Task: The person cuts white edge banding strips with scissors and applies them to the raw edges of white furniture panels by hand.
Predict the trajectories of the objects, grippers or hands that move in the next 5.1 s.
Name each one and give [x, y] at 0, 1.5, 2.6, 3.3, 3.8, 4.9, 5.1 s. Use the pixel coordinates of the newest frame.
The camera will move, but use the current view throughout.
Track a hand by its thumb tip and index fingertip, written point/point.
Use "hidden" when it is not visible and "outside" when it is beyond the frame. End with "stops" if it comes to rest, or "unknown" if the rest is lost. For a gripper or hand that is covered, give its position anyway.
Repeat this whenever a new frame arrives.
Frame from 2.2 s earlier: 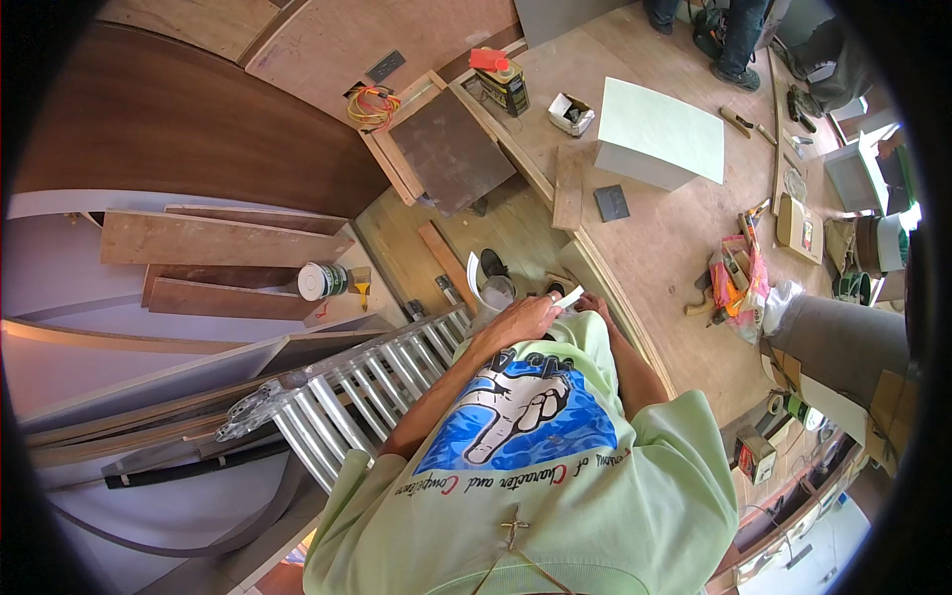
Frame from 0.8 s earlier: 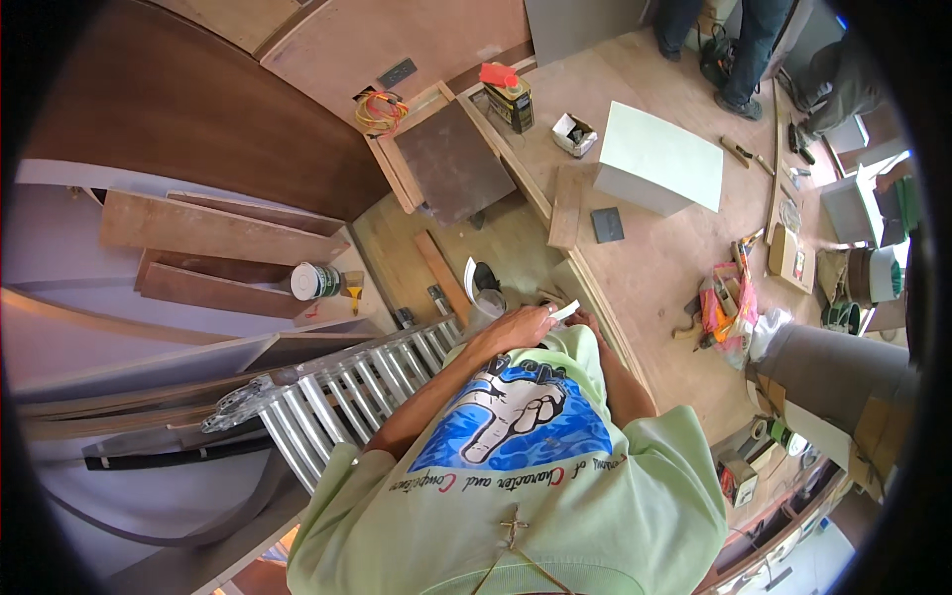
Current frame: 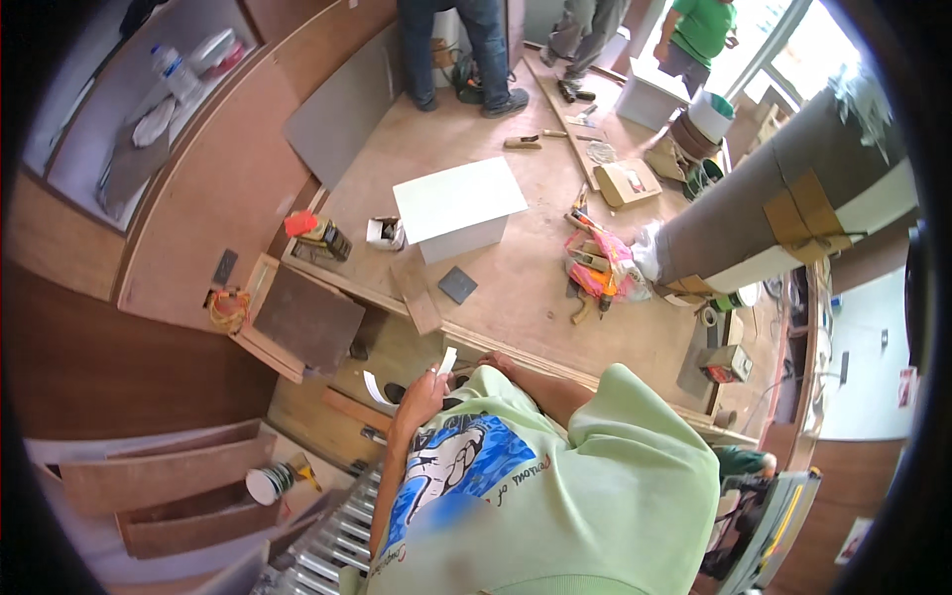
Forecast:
bunch of white edge banding strips: [402, 402] [316, 334] [352, 195] [371, 195] [382, 201] [368, 216] [368, 216]
left hand: [442, 375]/[444, 376] [308, 318]/[321, 311] [275, 309]/[284, 303] [294, 345]/[296, 347] [316, 370]/[322, 373] [302, 321]/[305, 322] [300, 306]/[303, 307]
right hand: [475, 362]/[476, 360] [348, 334]/[348, 327] [348, 215]/[354, 218] [372, 199]/[377, 202] [386, 204]/[392, 207] [374, 244]/[376, 242] [376, 241]/[379, 237]

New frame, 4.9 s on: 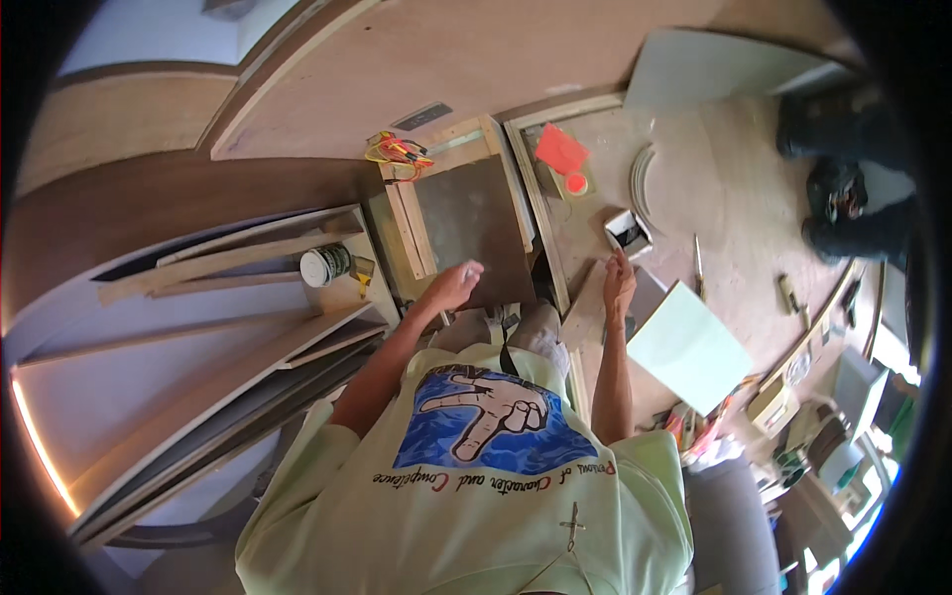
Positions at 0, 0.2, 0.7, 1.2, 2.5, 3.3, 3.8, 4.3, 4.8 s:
left hand: [477, 276]/[478, 270] [488, 261]/[490, 254] [486, 303]/[490, 297] [485, 286]/[489, 280] [486, 264]/[487, 258] [451, 306]/[456, 302] [446, 308]/[451, 306] [437, 345]/[442, 342] [448, 364]/[453, 353]
right hand: [614, 261]/[618, 251] [619, 273]/[625, 262] [593, 273]/[594, 263] [590, 249]/[587, 248] outside outside [466, 46]/[469, 21] [500, 252]/[506, 236] [566, 306]/[561, 307]

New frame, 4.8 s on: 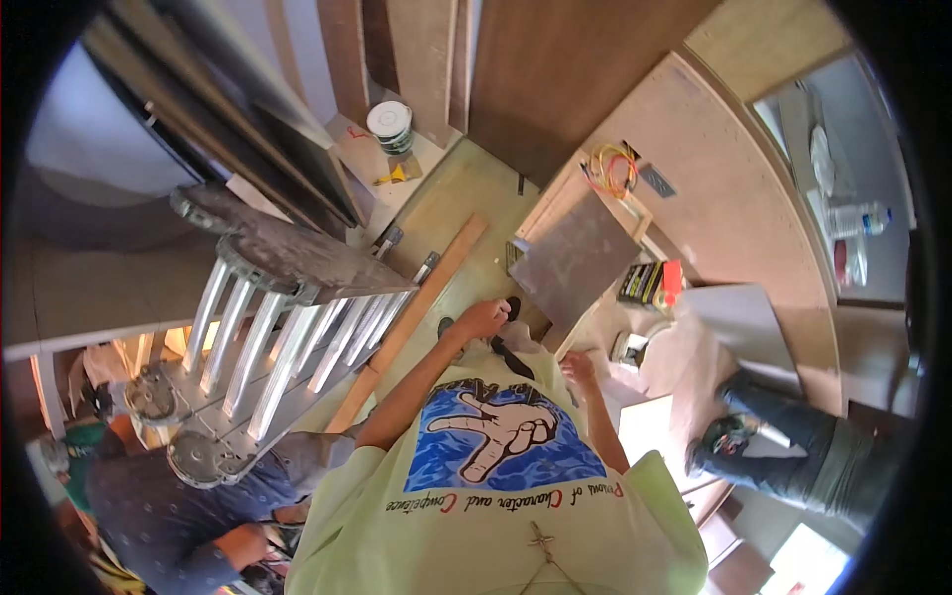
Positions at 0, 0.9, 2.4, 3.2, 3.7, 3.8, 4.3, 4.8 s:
left hand: [503, 314]/[506, 310] [478, 317]/[473, 317] [526, 218]/[518, 215] [453, 133]/[454, 132] [433, 119]/[433, 118] [444, 117]/[444, 115] [473, 142]/[471, 142] [496, 142]/[494, 147]
right hand: [570, 356]/[565, 354] [554, 298]/[566, 286] [578, 311]/[587, 314] [497, 291]/[499, 298] [515, 309]/[510, 322] [520, 310]/[515, 317] [550, 307]/[545, 311] [492, 306]/[489, 314]

